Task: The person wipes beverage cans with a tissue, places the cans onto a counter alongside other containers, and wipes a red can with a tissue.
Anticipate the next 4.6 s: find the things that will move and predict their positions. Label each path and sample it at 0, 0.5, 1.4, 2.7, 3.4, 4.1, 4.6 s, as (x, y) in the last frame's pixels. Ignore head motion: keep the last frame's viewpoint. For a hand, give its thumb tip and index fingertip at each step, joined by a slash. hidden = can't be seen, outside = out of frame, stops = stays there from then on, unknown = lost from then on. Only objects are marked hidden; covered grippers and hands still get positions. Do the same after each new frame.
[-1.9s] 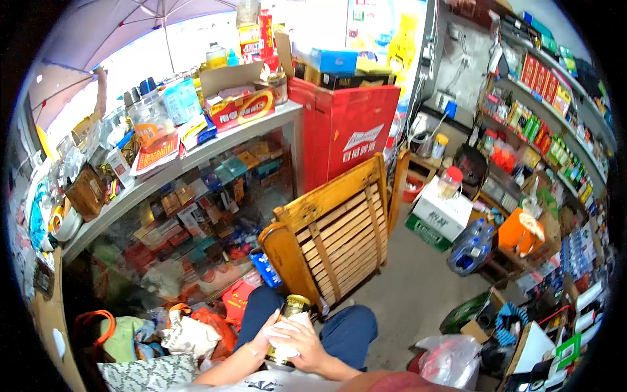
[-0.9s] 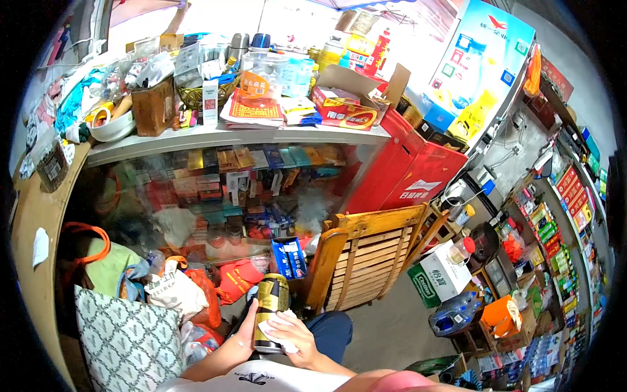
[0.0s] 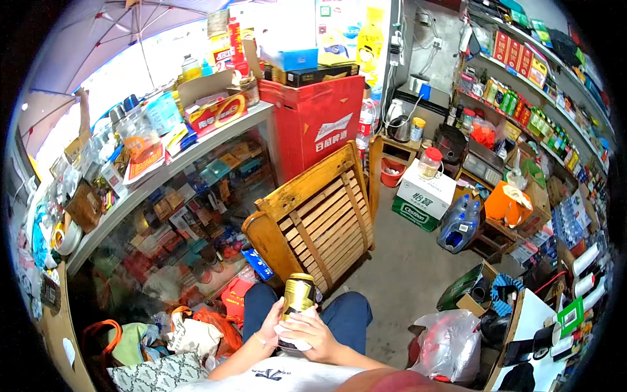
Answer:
gold and black beer can: (297, 306) (318, 343) (289, 347) (292, 348) (290, 326) (280, 327) (290, 350)
white tissue: (296, 331) (326, 325) (292, 333) (307, 322) (311, 323) (317, 335) (309, 323)
left hand: (283, 297)/(310, 299) (306, 326)/(325, 330) (277, 341)/(293, 335) (282, 355)/(298, 340) (298, 343)/(281, 313) (295, 349)/(268, 318) (291, 352)/(273, 319)
right hand: (295, 343)/(283, 333) (323, 336)/(315, 325) (290, 341)/(282, 332) (307, 324)/(299, 318) (303, 329)/(310, 312) (313, 338)/(300, 334) (321, 332)/(302, 331)

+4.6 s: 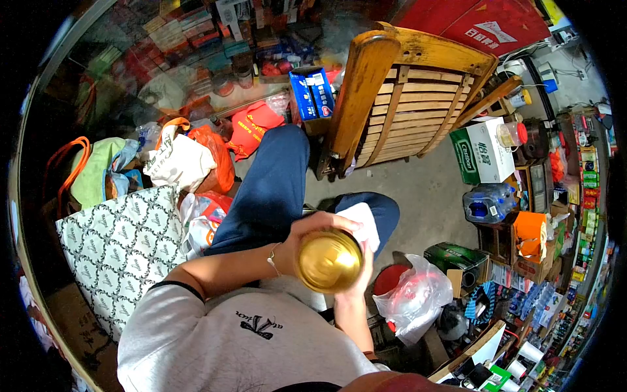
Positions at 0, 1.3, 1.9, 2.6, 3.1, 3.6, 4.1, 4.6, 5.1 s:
gold and black beer can: (329, 261) (329, 232) (314, 246) (312, 242) (312, 257) (299, 267) (304, 268) stops
white tissue: (361, 221) (367, 228) (348, 231) (354, 236) (343, 243) (344, 263) (364, 271) (345, 256) (350, 243)
left hand: (345, 280)/(351, 218) (315, 237)/(288, 184) (312, 270)/(316, 221) (311, 263)/(318, 218) (312, 275)/(323, 230) (293, 271)/(326, 246) (276, 271)/(328, 265) (281, 276)/(325, 264) (315, 262)/(329, 252)
right hand: (369, 243)/(346, 228) (340, 240)/(367, 221) (359, 237)/(333, 214) (364, 243)/(345, 226) (350, 245)/(329, 234) (374, 256)/(331, 264) (392, 246)/(364, 275) (357, 256)/(328, 237) (341, 241)/(341, 242)

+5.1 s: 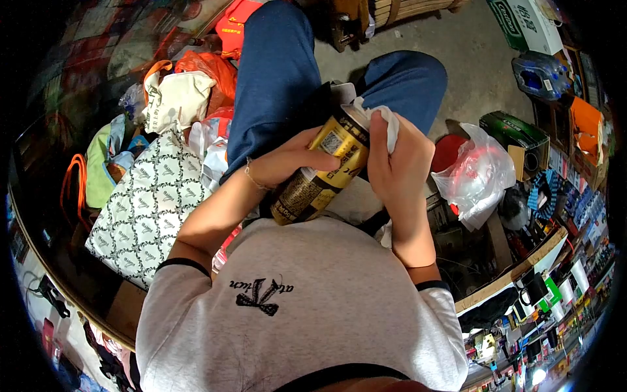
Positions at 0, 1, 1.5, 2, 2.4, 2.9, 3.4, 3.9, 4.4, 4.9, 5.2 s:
white tissue: (384, 122) (414, 109) (402, 123) (396, 142) (405, 147) (394, 127) (402, 137) (421, 143) (348, 152) (364, 120) (372, 118)
left hand: (336, 162)/(358, 139) (330, 183)/(359, 124) (331, 185)/(359, 123) (320, 185)/(357, 125) (327, 200)/(366, 133) (333, 190)/(360, 129) (345, 181)/(360, 128) (327, 202)/(359, 131) (319, 207)/(357, 151) (331, 186)/(353, 132) (332, 190)/(358, 133)
right hand: (369, 121)/(371, 123) (446, 106)/(424, 89) (410, 120)/(383, 113) (424, 135)/(388, 136) (425, 138)/(401, 142) (403, 147)/(385, 126) (432, 130)/(391, 126) (459, 123)/(428, 132) (353, 168)/(338, 128) (384, 106)/(334, 115) (378, 105)/(344, 127)

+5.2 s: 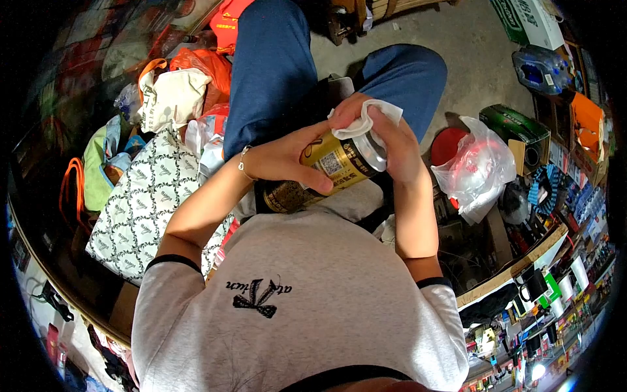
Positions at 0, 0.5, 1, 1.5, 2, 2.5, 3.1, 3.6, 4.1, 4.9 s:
gold and black beer can: (327, 167) (330, 169) (329, 164) (327, 165) (331, 180) (322, 171) (328, 161) (350, 57) hidden hidden
white tissue: (368, 118) (372, 101) (401, 106) (392, 127) (414, 162) (365, 148) (384, 142) (420, 16) hidden hidden
left hand: (329, 192)/(355, 131) (326, 201)/(356, 135) (322, 201)/(353, 129) (320, 197)/(350, 129) (329, 215)/(364, 147) (314, 203)/(350, 131) (324, 194)/(352, 128) (376, 58)/(366, 55) unknown
right hand: (375, 103)/(340, 126) (413, 93)/(369, 72) (445, 106)/(405, 71) (402, 132)/(362, 110) (463, 153)/(402, 154) (370, 161)/(357, 128) (414, 158)/(376, 146) (441, 16)/(418, 9) unknown

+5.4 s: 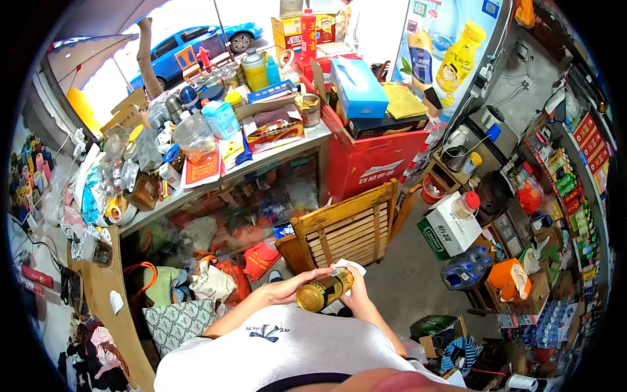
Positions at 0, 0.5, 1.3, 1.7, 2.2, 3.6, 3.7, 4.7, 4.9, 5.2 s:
gold and black beer can: (324, 290) (273, 260) (191, 232) (182, 227) (189, 227) (191, 186) (194, 187) stops
white tissue: (349, 266) (289, 252) (219, 232) (218, 232) (221, 224) (199, 162) (197, 160) (199, 169) stops
left hand: (316, 269)/(332, 271) (272, 280)/(283, 244) (192, 244)/(192, 216) (185, 239)/(183, 213) (190, 237)/(189, 210) (191, 202)/(198, 173) (192, 203)/(200, 175) stops
right hand: (349, 264)/(335, 263) (299, 251)/(290, 248) (224, 235)/(220, 238) (221, 237)/(217, 240) (219, 230)/(217, 233) (204, 155)/(207, 151) (204, 153)/(206, 147) (202, 174)/(204, 170) stops

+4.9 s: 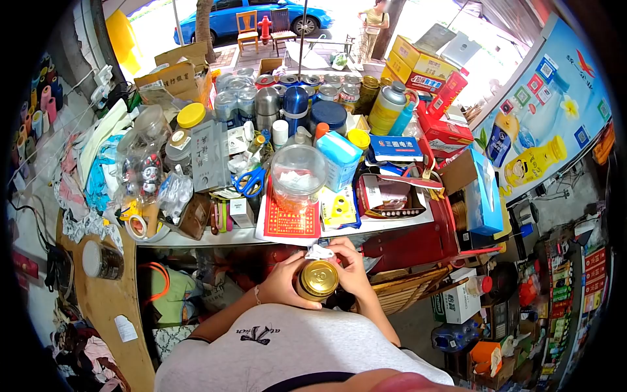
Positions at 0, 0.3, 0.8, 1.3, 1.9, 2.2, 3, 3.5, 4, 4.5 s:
gold and black beer can: (317, 280) (320, 282) (316, 280) (321, 262) (412, 124) (402, 52) (379, 66) (373, 75) (368, 85) (366, 91)
white tissue: (319, 252) (318, 251) (318, 254) (311, 235) (329, 29) (329, 48) (337, 70) (337, 71) (337, 73) hidden
left hand: (318, 310)/(322, 263) (320, 309)/(324, 264) (320, 307)/(320, 264) (319, 281)/(313, 240) (336, 74)/(327, 39) (346, 81)/(332, 54) (354, 83)/(343, 73) unknown
right hand: (322, 259)/(324, 251) (322, 257)/(328, 249) (323, 260)/(333, 245) (311, 285)/(329, 237) (421, 139)/(461, 107) (405, 49)/(432, 39) (378, 57)/(398, 44) (371, 67)/(388, 52) (369, 85)/(376, 64) (366, 99)/(370, 81)

